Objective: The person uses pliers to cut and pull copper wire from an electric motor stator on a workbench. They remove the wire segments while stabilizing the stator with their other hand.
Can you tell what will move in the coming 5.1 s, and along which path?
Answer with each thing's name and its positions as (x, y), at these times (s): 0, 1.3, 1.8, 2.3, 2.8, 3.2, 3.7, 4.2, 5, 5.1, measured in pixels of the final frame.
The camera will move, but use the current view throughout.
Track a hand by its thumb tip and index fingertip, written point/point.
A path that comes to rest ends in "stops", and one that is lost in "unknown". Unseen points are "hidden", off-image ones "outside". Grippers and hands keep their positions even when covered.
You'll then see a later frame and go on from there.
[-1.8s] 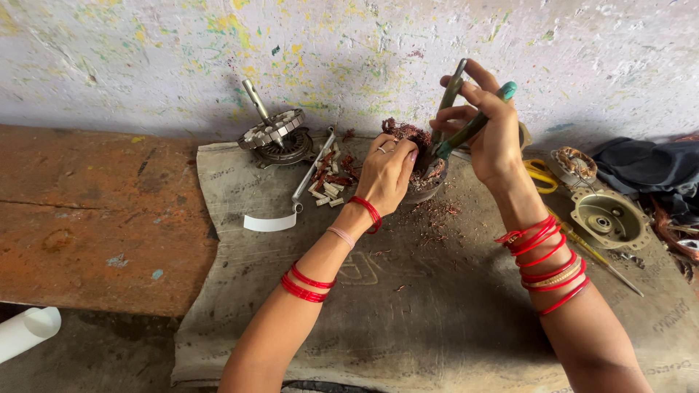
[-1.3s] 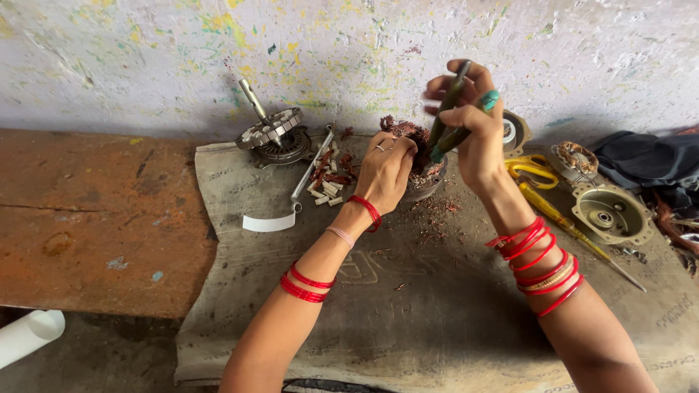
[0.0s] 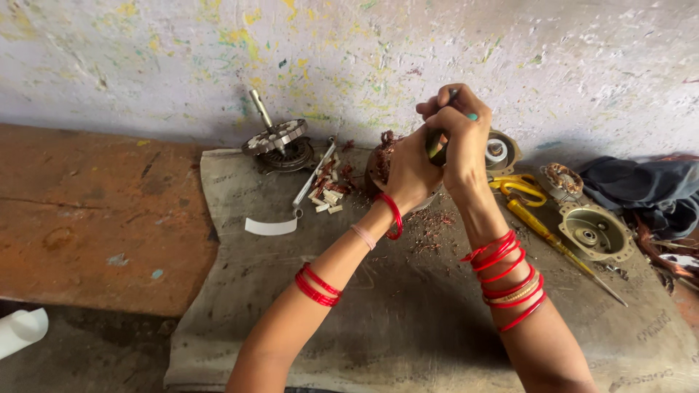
green-handled cutting pliers: (439, 142) (439, 148) (446, 168) (432, 220) (430, 205) (427, 133) (433, 156) (427, 223) (420, 132) (426, 143)
motor stator with copper windings: (391, 170) (393, 167) (409, 170) stops
left hand: (450, 151)/(443, 135) (452, 155)/(442, 160) (399, 133)/(401, 117) (401, 141)/(396, 119) (394, 163)/(388, 132) (392, 163)/(389, 132) (387, 163)/(378, 135) (385, 160)/(380, 137) (384, 161)/(382, 145) (386, 164)/(382, 147)
right hand: (438, 116)/(441, 106) (444, 105)/(447, 119) (459, 133)/(460, 139) (440, 220)/(450, 224) (432, 203)/(448, 198) (423, 75)/(425, 83) (442, 117)/(445, 122) (423, 228)/(446, 215) (414, 80)/(410, 87) (429, 98)/(428, 97)

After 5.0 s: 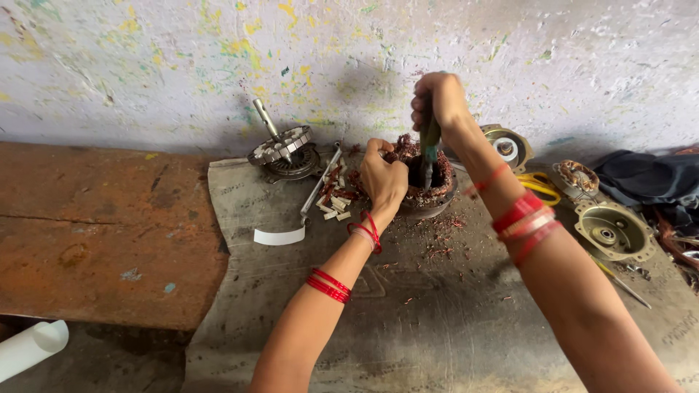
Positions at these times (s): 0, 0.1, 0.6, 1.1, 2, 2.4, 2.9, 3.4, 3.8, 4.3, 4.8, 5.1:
green-handled cutting pliers: (429, 138) (436, 149) (433, 244) (440, 138) (427, 242) (436, 236) (431, 136) (433, 155) (431, 247) (457, 146) (435, 137) (454, 150)
right hand: (422, 85)/(418, 91) (439, 104)/(437, 102) (422, 262)/(450, 257) (440, 82)/(434, 91) (416, 261)/(440, 259) (434, 254)/(454, 246) (427, 87)/(419, 96) (434, 123)/(435, 112) (423, 266)/(446, 260) (470, 105)/(466, 102) (439, 93)/(428, 107) (475, 115)/(470, 108)

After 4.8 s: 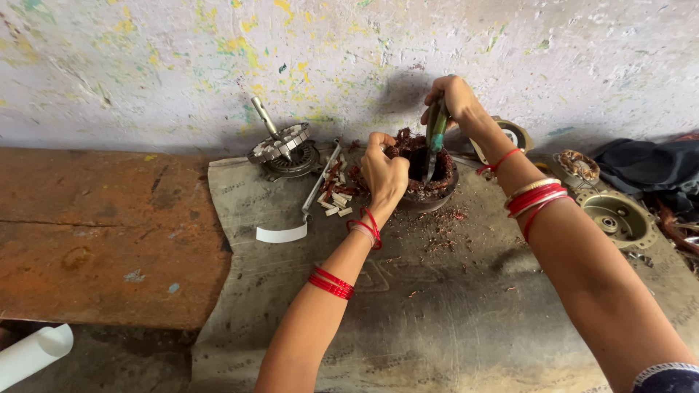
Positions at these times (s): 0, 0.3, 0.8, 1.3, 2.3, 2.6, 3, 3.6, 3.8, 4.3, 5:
green-handled cutting pliers: (436, 132) (456, 144) (537, 212) (549, 216) (525, 236) (526, 237) (518, 214) (464, 241) (460, 240) (454, 241) (457, 252)
left hand: (397, 164)/(392, 144) (394, 162)/(390, 146) (398, 162)/(394, 144) (398, 163)/(394, 145) (396, 163)/(393, 145) (398, 163)/(393, 144) (399, 162)/(395, 145) (399, 162)/(395, 145) (399, 161)/(394, 143) (403, 165)/(397, 147) (410, 174)/(410, 159)
right hand: (439, 88)/(428, 102) (477, 109)/(471, 102) (561, 211)/(572, 198) (564, 234)/(575, 200) (536, 266)/(538, 222) (530, 261)/(544, 246) (526, 220)/(492, 207) (471, 255)/(441, 248) (473, 265)/(440, 253) (462, 260)/(443, 261) (465, 273)/(439, 268)

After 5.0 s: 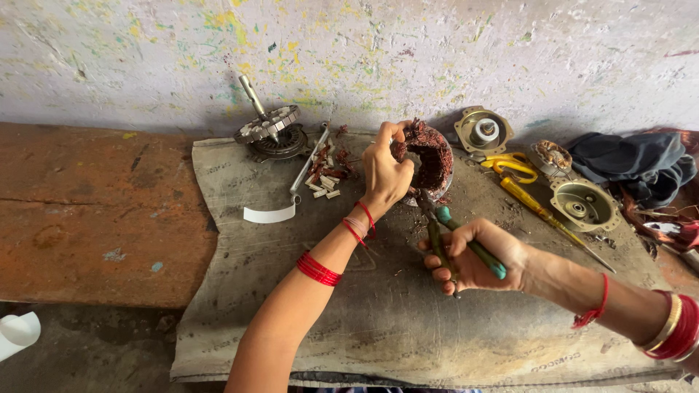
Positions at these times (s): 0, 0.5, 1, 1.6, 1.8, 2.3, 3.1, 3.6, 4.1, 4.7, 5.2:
green-handled cutting pliers: (446, 231) (450, 224) (450, 216) (444, 216) (442, 212) (444, 210) (451, 207) (449, 205) (447, 206) (454, 218) (480, 195)
motor stator with copper windings: (421, 160) (418, 160) (411, 156) (404, 154) (403, 152) (403, 147) (409, 150) (411, 150) (404, 148) (415, 147) (414, 149)
left hand: (400, 157)/(400, 142) (392, 156)/(387, 137) (384, 154)/(376, 138) (375, 152)/(368, 137) (372, 151)/(365, 138) (377, 146)/(362, 124) (388, 145)/(376, 123) (380, 144)/(375, 126) (372, 143)/(366, 129) (390, 143)/(379, 126) (388, 142)/(377, 123)
right hand: (453, 251)/(428, 247) (444, 254)/(447, 245) (443, 244)/(449, 236) (440, 241)/(452, 237) (443, 236)/(451, 238) (439, 226)/(445, 231) (447, 227)/(444, 229) (439, 239)/(449, 235) (451, 223)/(456, 223) (444, 226)/(442, 237) (477, 212)/(459, 210)

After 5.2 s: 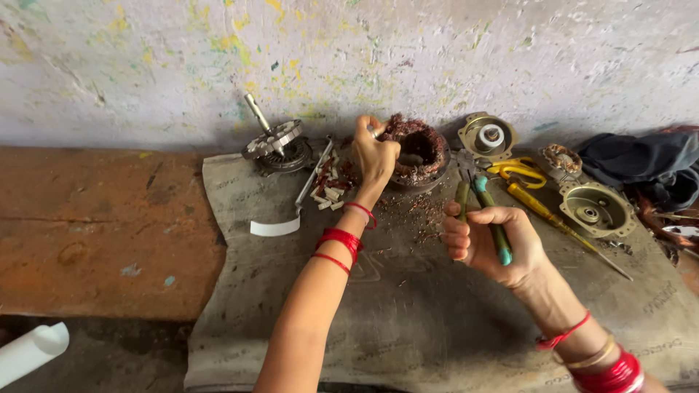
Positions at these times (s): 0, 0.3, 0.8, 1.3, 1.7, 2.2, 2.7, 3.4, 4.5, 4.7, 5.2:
green-handled cutting pliers: (476, 199) (486, 195) (476, 180) (451, 148) (436, 139) (427, 136) (435, 148) (446, 148) (448, 138) (447, 131) (452, 132)
right hand: (473, 216)/(456, 213) (471, 208)/(456, 210) (494, 198)/(488, 150) (473, 166)/(443, 118) (470, 139)/(434, 110) (459, 114)/(422, 103) (465, 132)/(451, 109) (467, 132)/(483, 129) (466, 123)/(468, 103) (469, 103)/(461, 100) (475, 141)/(428, 112)

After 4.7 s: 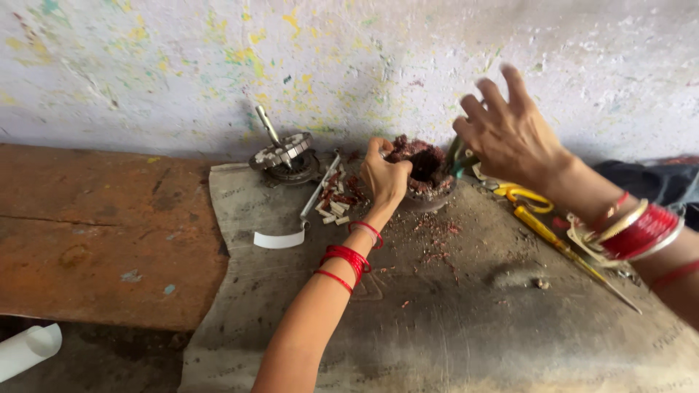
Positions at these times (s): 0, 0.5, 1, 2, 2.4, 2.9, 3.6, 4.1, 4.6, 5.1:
green-handled cutting pliers: (460, 156) (465, 158) (455, 149) (453, 145) (452, 151) (452, 150) (452, 149) (452, 147) (452, 151) (442, 143)
left hand: (403, 167)/(391, 151) (403, 168)/(390, 154) (403, 168)/(391, 153) (405, 166)/(390, 146) (406, 166)/(391, 145) (410, 175)/(393, 148) (412, 174)/(391, 142) (413, 176)/(392, 144) (414, 172)/(392, 139) (417, 172)/(390, 150)
right hand: (483, 129)/(475, 126) (488, 169)/(441, 137) (449, 120)/(444, 74) (469, 111)/(445, 88) (462, 110)/(459, 110) (460, 106)/(454, 107) (454, 114)/(454, 109) (455, 108)/(448, 104) (456, 118)/(460, 109) (434, 97)/(445, 98)

